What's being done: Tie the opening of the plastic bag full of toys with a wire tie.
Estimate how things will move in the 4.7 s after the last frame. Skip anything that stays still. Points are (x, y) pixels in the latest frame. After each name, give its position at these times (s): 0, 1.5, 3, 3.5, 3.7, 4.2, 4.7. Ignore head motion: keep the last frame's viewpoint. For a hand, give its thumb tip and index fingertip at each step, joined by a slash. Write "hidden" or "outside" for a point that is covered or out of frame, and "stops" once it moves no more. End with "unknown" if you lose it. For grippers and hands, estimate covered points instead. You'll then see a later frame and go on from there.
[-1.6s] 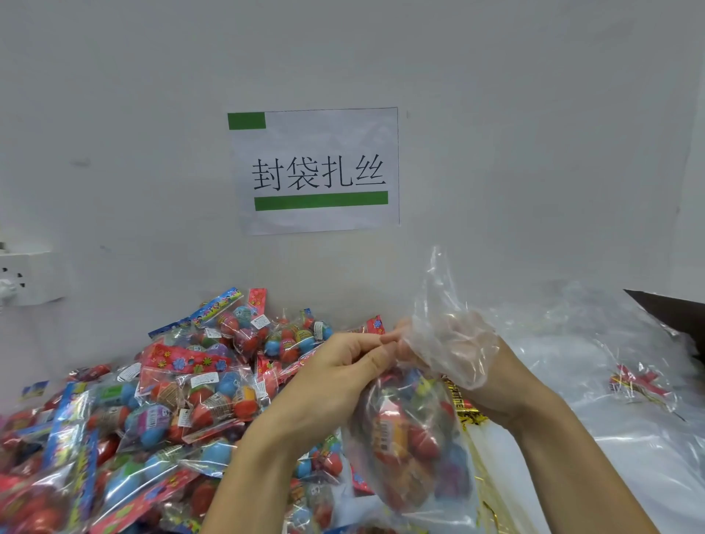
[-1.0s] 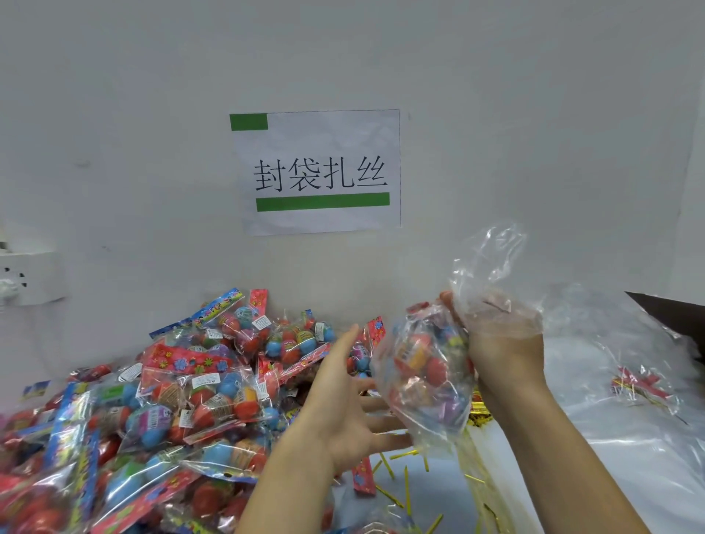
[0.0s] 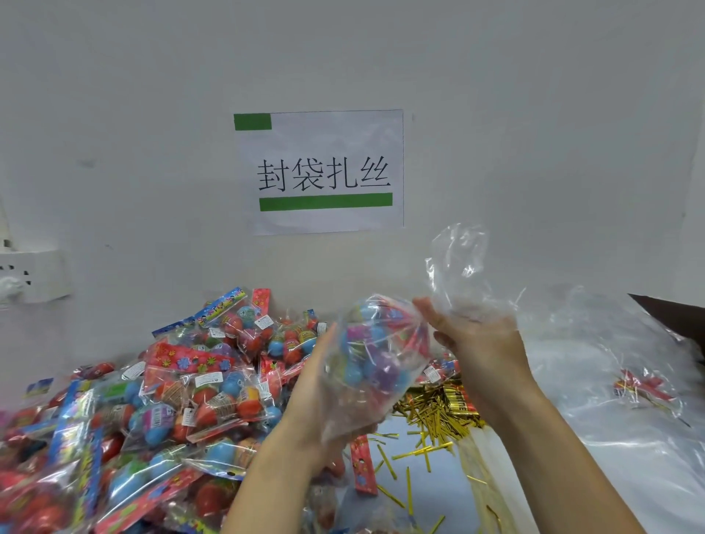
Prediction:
clear plastic bag of colorful toys: (383, 352) (378, 364) (416, 370) (421, 383) (416, 387) (411, 402) (401, 411)
left hand: (351, 324)/(394, 351) (356, 361)/(396, 391) (370, 346)/(401, 369) (445, 385)/(417, 328) (417, 387)/(415, 339) (401, 382)/(437, 355) (401, 341)/(419, 342)
right hand: (420, 303)/(423, 324) (414, 319)/(408, 323) (432, 297)/(435, 323) (403, 316)/(415, 339) (393, 326)/(410, 351) (396, 345)/(396, 363) (392, 346)/(386, 357)

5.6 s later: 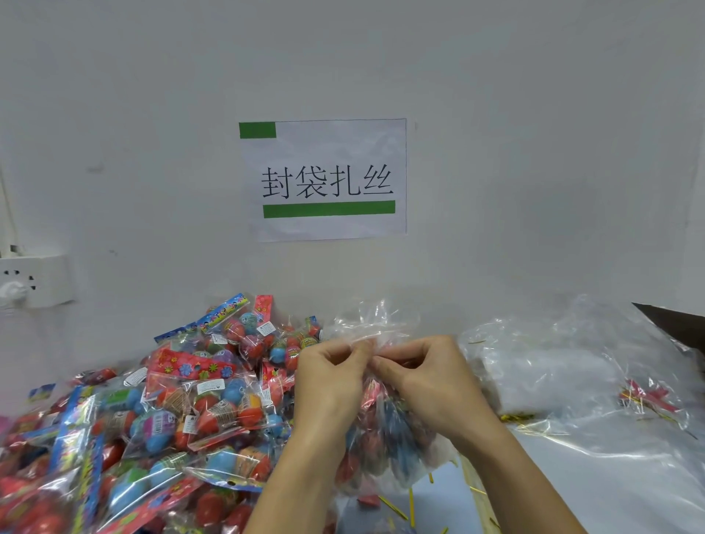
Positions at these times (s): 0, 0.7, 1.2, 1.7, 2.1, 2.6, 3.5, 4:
clear plastic bag of colorful toys: (386, 418) (385, 416) (381, 414) (334, 385) (348, 392) (349, 396) (352, 398) (370, 414)
gold wire twist tie: hidden hidden hidden hidden hidden (421, 456) (428, 393) (414, 346)
left hand: (372, 339)/(388, 348) (384, 351)/(401, 351) (401, 365)/(397, 348) (318, 322)/(320, 319) (332, 329)/(329, 325) (334, 334)/(331, 328) (339, 338)/(339, 329) (370, 353)/(377, 356)
right hand: (366, 356)/(357, 355) (377, 352)/(370, 354) (368, 347)/(374, 362) (441, 363)/(432, 359) (427, 442)/(424, 450) (420, 443)/(419, 451) (434, 395)/(430, 405) (430, 349)/(421, 346)

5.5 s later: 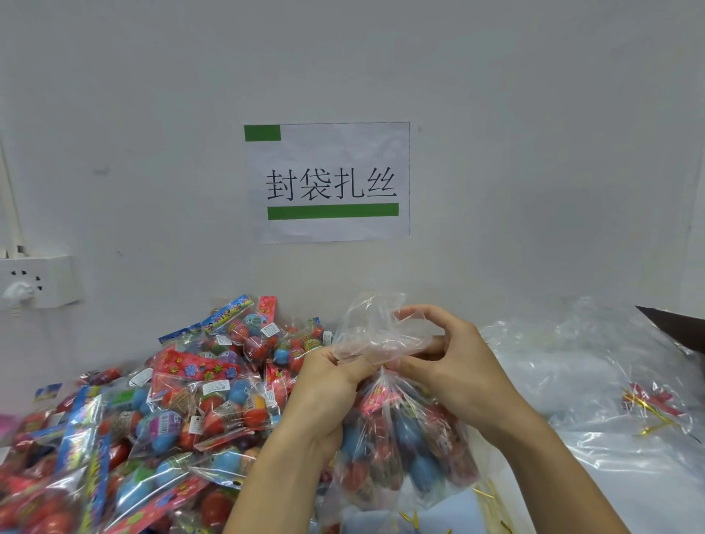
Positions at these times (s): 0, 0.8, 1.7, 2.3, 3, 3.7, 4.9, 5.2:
clear plastic bag of colorful toys: (399, 421) (403, 423) (408, 434) (410, 433) (415, 432) (416, 413) stops
gold wire twist tie: hidden (397, 362) hidden hidden (383, 369) (396, 353) (407, 356) (401, 359)
left hand: (393, 355)/(398, 347) (402, 352)/(406, 338) (406, 367)/(414, 352) (414, 356)/(418, 343) (401, 338)/(418, 348) (410, 377)/(405, 341) (396, 351)/(404, 352) (397, 349)/(407, 354)
right hand: (388, 364)/(391, 318) (405, 356)/(396, 351) (400, 384)/(406, 388) (391, 370)/(388, 374) (398, 364)/(389, 372) (407, 352)/(397, 370) (407, 357)/(399, 364) (405, 361)/(399, 372)

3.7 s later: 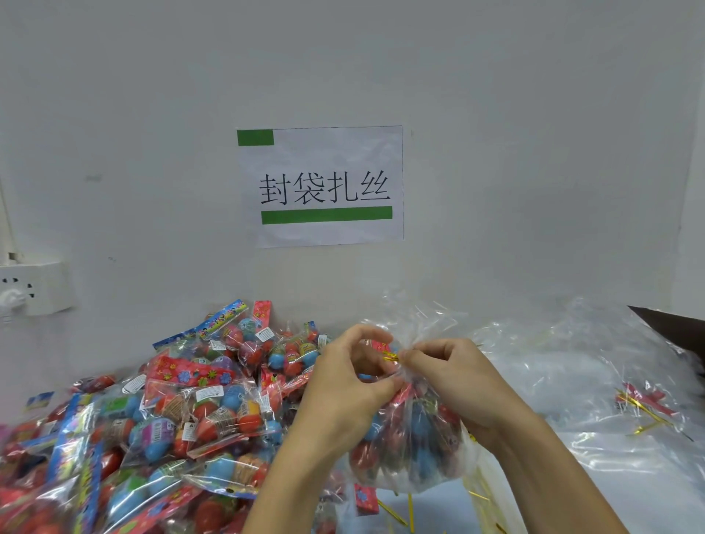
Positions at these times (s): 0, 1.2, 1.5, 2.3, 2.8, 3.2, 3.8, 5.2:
clear plastic bag of colorful toys: (410, 416) (407, 420) (406, 415) (385, 410) (385, 411) (408, 399) stops
gold wire twist tie: (390, 357) (401, 359) (395, 363) hidden hidden hidden (400, 339) (394, 336)
left hand: (403, 381)/(398, 344) (389, 354)/(397, 355) (390, 352)/(400, 357) (371, 363)/(394, 367) (378, 362)/(393, 372) (389, 333)/(399, 350) (395, 346)/(405, 346) (390, 336)/(395, 349)
right hand: (400, 355)/(391, 373) (401, 360)/(393, 368) (399, 364)/(393, 375) (379, 350)/(378, 362) (382, 351)/(381, 363) (396, 335)/(391, 347) (409, 341)/(397, 349) (394, 336)/(391, 349)

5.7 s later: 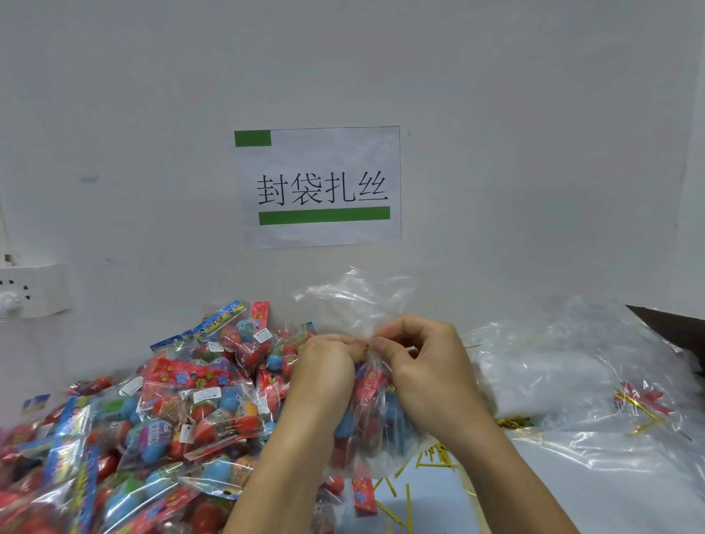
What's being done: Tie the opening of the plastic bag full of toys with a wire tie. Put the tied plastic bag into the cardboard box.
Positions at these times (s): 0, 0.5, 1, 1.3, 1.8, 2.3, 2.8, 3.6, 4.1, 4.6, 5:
clear plastic bag of colorful toys: (374, 399) (377, 393) (407, 383) (407, 386) (413, 366) (390, 353) (361, 350) (688, 329) hidden hidden hidden
gold wire twist tie: (380, 341) (369, 346) (397, 327) (397, 334) (428, 315) (429, 305) (390, 292) hidden hidden hidden hidden
left hand: (364, 345)/(380, 352) (371, 334)/(375, 342) (396, 332)/(403, 329) (397, 336)/(405, 334) (365, 321)/(376, 329) (381, 331)/(359, 302) (320, 298)/(368, 311) (548, 454)/(532, 440) unknown
right hand: (370, 337)/(366, 348) (377, 333)/(374, 342) (403, 320)/(398, 327) (403, 324)/(395, 330) (437, 304)/(432, 307) (438, 303)/(422, 307) (377, 300)/(373, 310) outside unknown

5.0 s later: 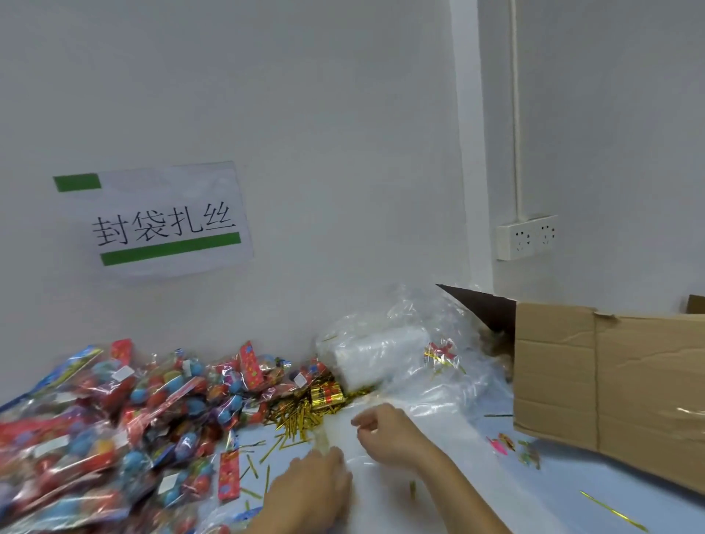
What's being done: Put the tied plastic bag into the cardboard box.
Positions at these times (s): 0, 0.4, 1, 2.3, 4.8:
short gold wire twist tie: (413, 489) (413, 489) (413, 489) (330, 476) hidden
toy egg packet with blue header: hidden outside (262, 494) (254, 462) (254, 462)
flat empty clear plastic bag: (424, 479) (424, 479) (424, 479) (424, 479) (417, 509)
left hand: (347, 463)/(341, 459) (303, 445)/(303, 439) (266, 503)/(277, 450) (321, 481)/(330, 490) outside
right hand: (360, 429)/(350, 420) (326, 463)/(332, 435) (375, 462)/(374, 460) (341, 447)/(331, 438) (345, 473)/(327, 450)

